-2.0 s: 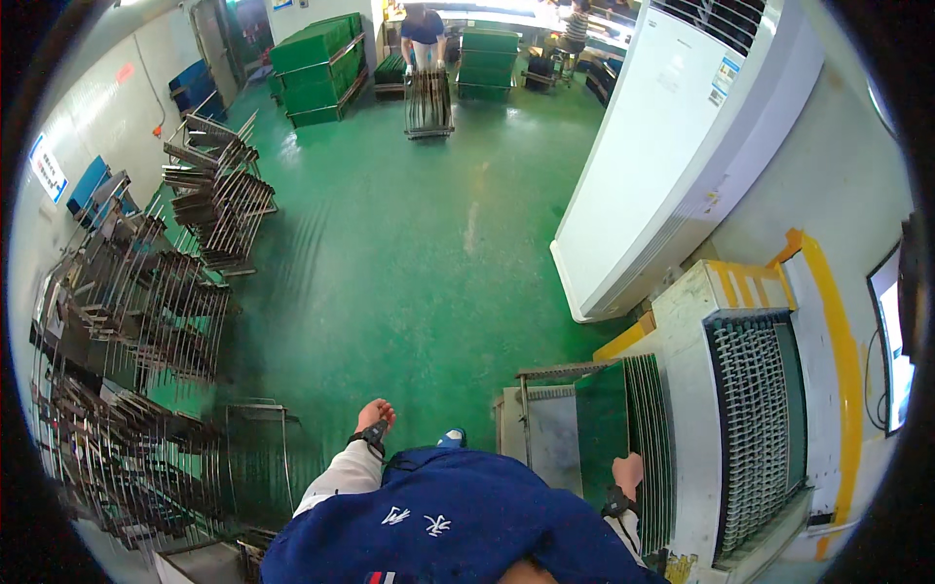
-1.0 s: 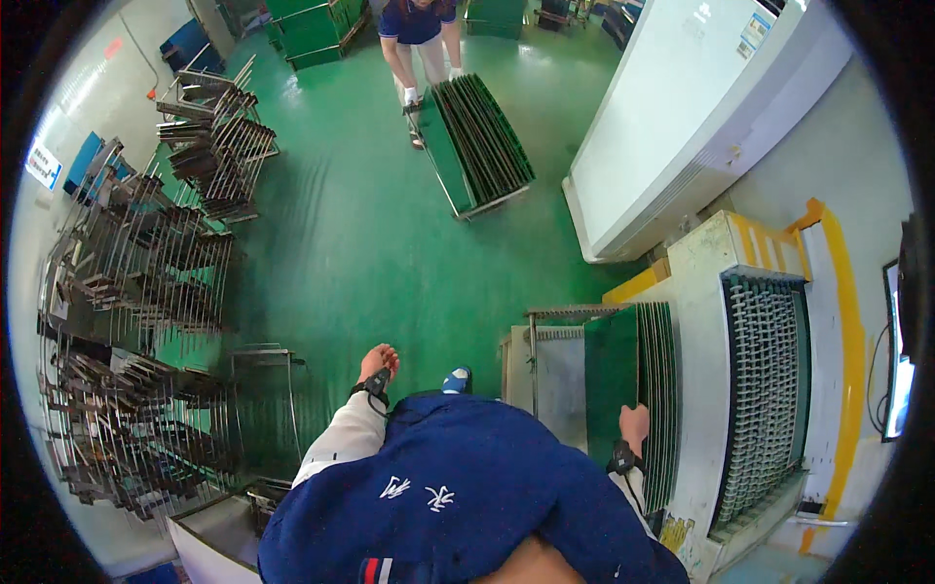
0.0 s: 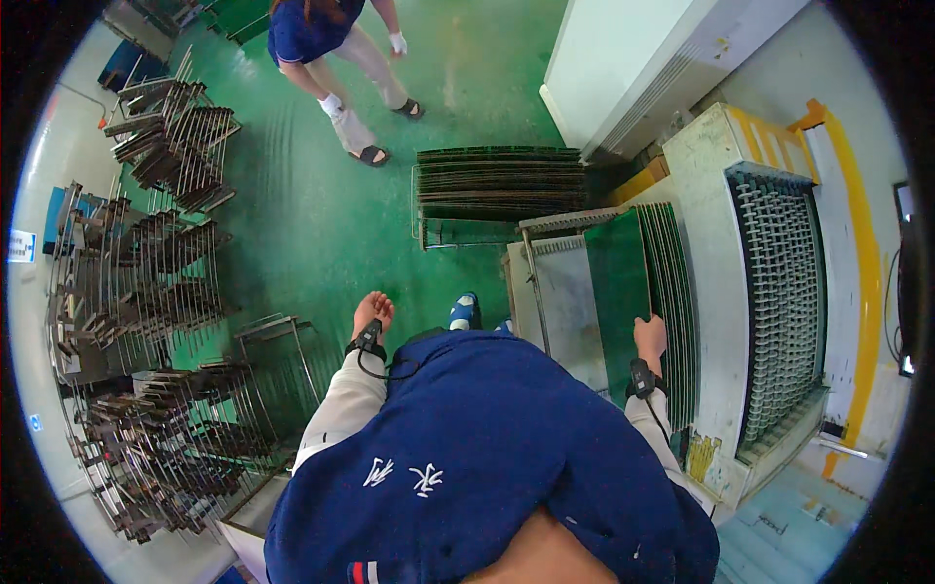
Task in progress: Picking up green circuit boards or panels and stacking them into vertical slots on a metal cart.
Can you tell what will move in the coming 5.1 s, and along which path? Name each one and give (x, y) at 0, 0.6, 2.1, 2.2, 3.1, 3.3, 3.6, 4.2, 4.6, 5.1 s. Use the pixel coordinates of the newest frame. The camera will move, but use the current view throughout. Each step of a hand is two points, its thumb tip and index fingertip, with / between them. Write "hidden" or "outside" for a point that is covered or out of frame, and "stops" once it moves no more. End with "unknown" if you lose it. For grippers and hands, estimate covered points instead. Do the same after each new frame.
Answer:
green circuit board panel: (619, 302) (621, 304) (789, 303) (789, 303) (806, 290) (804, 289) (804, 286) (813, 301) (822, 299) (822, 299)
green circuit board panel: hidden hidden (634, 311) (634, 311) (634, 311) (634, 311) (634, 311) (634, 311) (634, 311) (623, 295)
left hand: (371, 293)/(377, 294) (376, 294)/(381, 295) (397, 260)/(395, 265) (393, 261)/(392, 266) (384, 262)/(387, 265) (382, 266)/(386, 268) (381, 277)/(385, 280) (396, 281)/(393, 288) (410, 268)/(411, 273) (414, 264)/(415, 267)
right hand: (640, 321)/(647, 322) (645, 319)/(653, 319) (757, 347)/(756, 343) (758, 345)/(756, 341) (771, 310)/(762, 304) (757, 298)/(764, 293) (763, 295)/(773, 288) (769, 289)/(773, 282) (675, 315)/(680, 307) (645, 329)/(655, 319)

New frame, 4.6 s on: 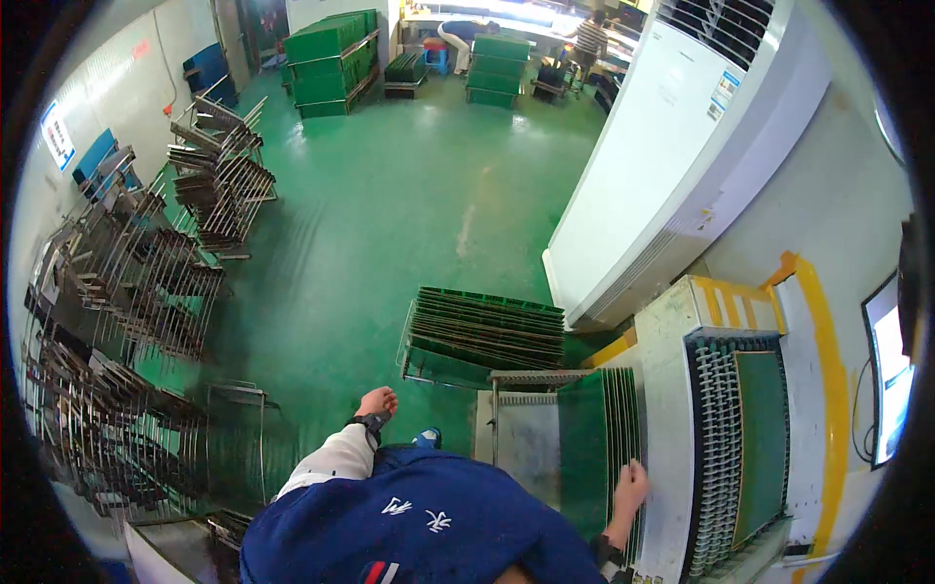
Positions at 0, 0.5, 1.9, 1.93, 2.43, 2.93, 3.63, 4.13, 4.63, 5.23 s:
left hand: (387, 389)/(387, 393) (392, 386)/(392, 389) (368, 387)/(369, 391) (366, 387)/(367, 391) (361, 392)/(359, 397) (363, 394)/(363, 398) (364, 396)/(362, 400) (363, 397)/(363, 401) (362, 402)/(363, 405) (355, 404)/(356, 408)
right hand: (627, 469)/(634, 462) (596, 480)/(608, 472) (593, 475)/(601, 477) stops

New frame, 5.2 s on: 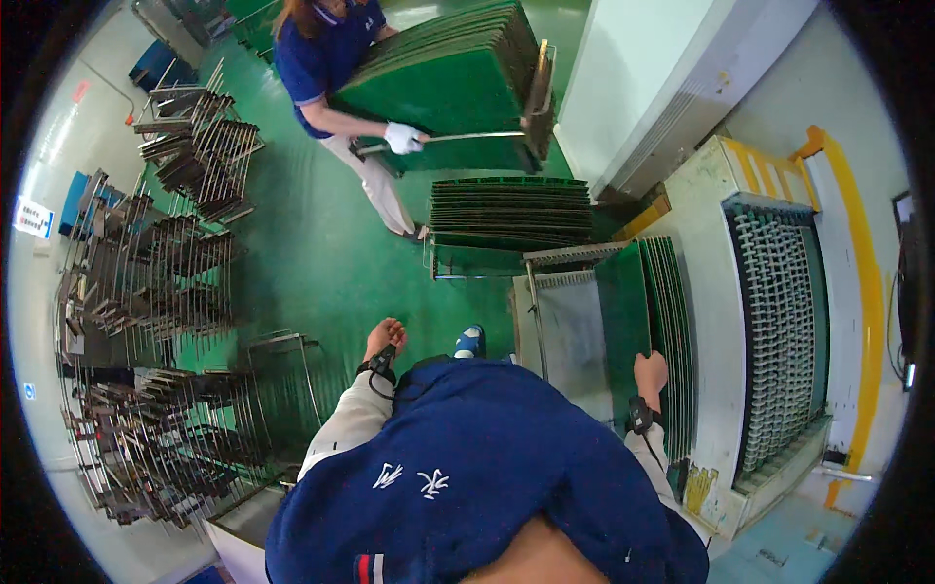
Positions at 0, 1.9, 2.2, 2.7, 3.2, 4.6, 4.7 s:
left hand: (390, 319)/(391, 323) (425, 282)/(425, 280) (493, 277)/(497, 266) (432, 292)/(435, 294) (408, 287)/(412, 289) (431, 316)/(433, 320) (432, 306)/(433, 311)

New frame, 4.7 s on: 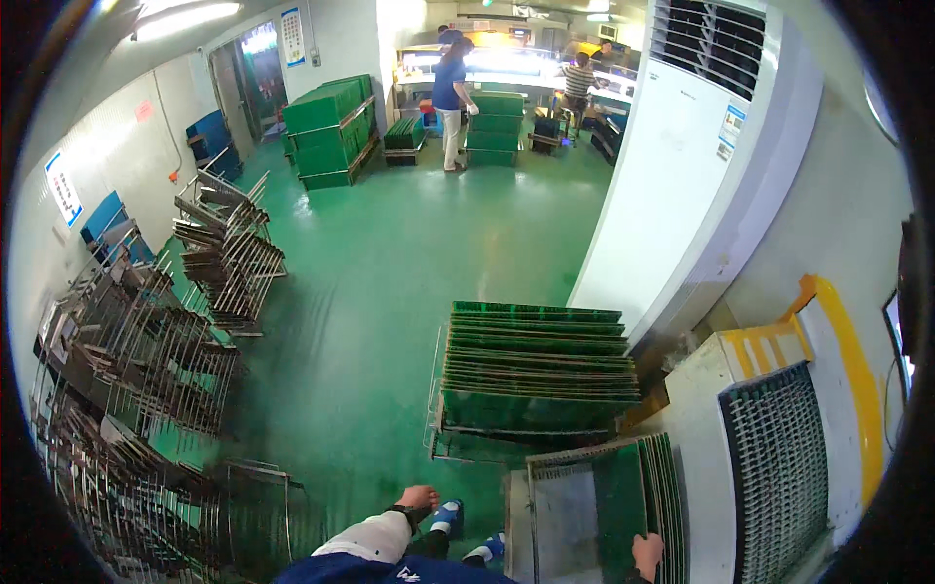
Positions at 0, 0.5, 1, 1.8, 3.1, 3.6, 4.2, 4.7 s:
green circuit board panel: (619, 508) (621, 513) (619, 512) (622, 513) (617, 512) (687, 511) (777, 498) (788, 492)
left hand: (429, 487)/(429, 492) (431, 480)/(429, 482) (456, 453)/(454, 455) (394, 464)/(401, 464) (386, 467)/(392, 467) (425, 465)/(432, 465) (426, 460)/(428, 464) (395, 461)/(397, 463)
right hand: (635, 544)/(641, 547) (639, 545)/(650, 547) (640, 542)/(650, 544) (638, 539)/(650, 538) (636, 541)/(645, 539) (719, 558)/(731, 549) (757, 563)/(758, 556) (773, 519)/(772, 518)

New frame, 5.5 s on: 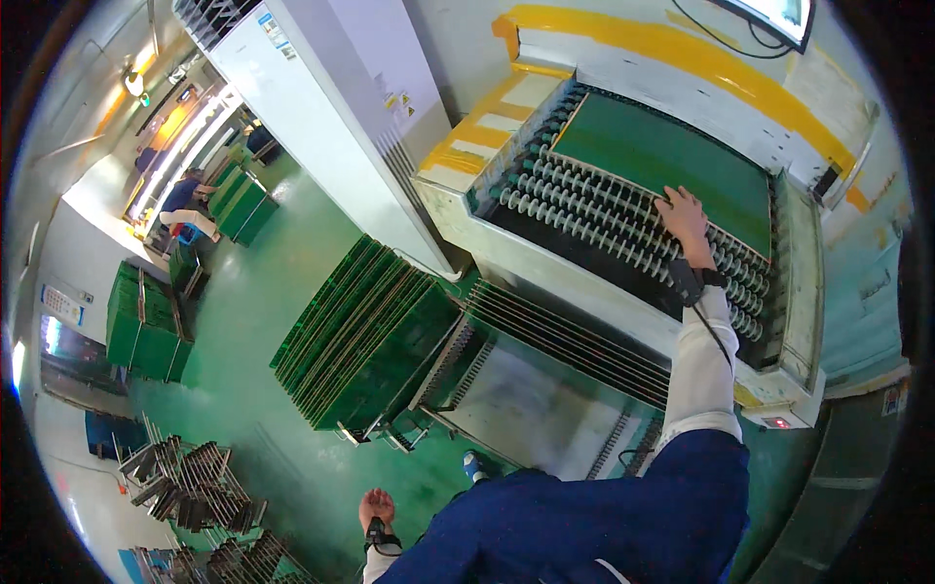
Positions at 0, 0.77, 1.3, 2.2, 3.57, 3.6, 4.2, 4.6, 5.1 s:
green circuit board panel: (669, 164) (659, 153) (665, 139) stops
green circuit board panel: (562, 368) (562, 368) (562, 368) (540, 358) (648, 215) (641, 216) (638, 234) (632, 225) (634, 206)
left hand: (369, 494)/(371, 493) (380, 500)/(383, 499) (382, 482)/(386, 479) (371, 513)/(376, 510) (389, 460)/(392, 465) (386, 465)/(390, 470) (379, 480)/(384, 478) (388, 484)/(392, 477) (385, 489)/(390, 483)
right hand: (658, 204)/(668, 188) (653, 184)/(660, 167) (594, 318)/(591, 309) (567, 365)/(576, 355) (721, 331)/(731, 301) (707, 328)/(715, 299) (662, 291)/(657, 289) (649, 275)/(634, 282) (633, 236)/(638, 215)

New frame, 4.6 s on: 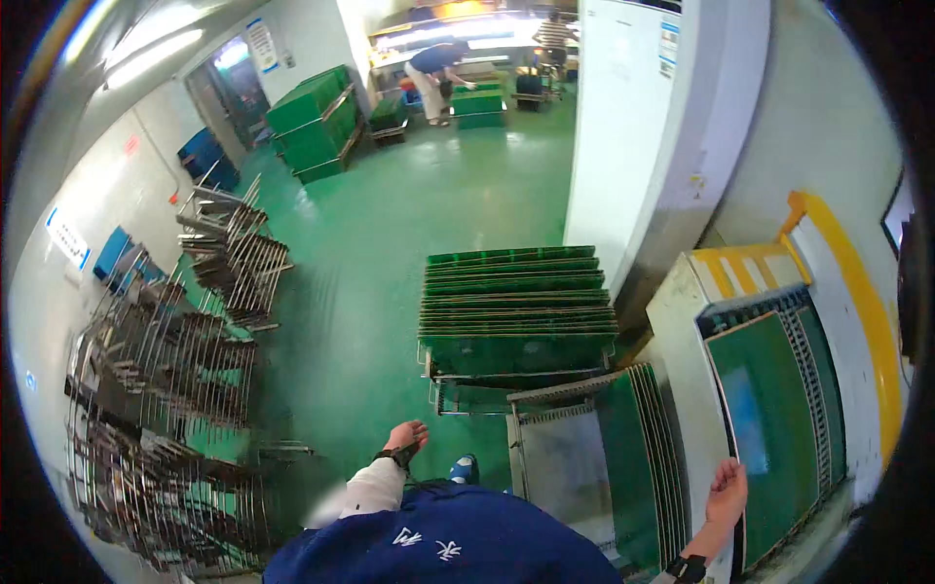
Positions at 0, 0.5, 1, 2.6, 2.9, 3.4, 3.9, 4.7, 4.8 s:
green circuit board panel: (770, 426) (777, 415) stops
green circuit board panel: (627, 467) (627, 467) (627, 467) (627, 467) (627, 467) (614, 459) (608, 458) (615, 449) (613, 442)
left hand: (415, 423)/(422, 421) (408, 424)/(415, 424) (398, 433)/(404, 434) (411, 431)/(417, 430) (430, 434)/(432, 427) (393, 437)/(397, 437) (396, 438)/(402, 438) (415, 412)/(420, 411) (411, 410)/(417, 409)
right hand: (746, 468)/(734, 464) (756, 434)/(770, 424) (758, 432)/(775, 422) (621, 481)/(641, 465) (625, 485)/(640, 473) (631, 471)/(643, 463) (634, 467)/(642, 468) (648, 477)/(656, 475) (653, 471)/(660, 470)

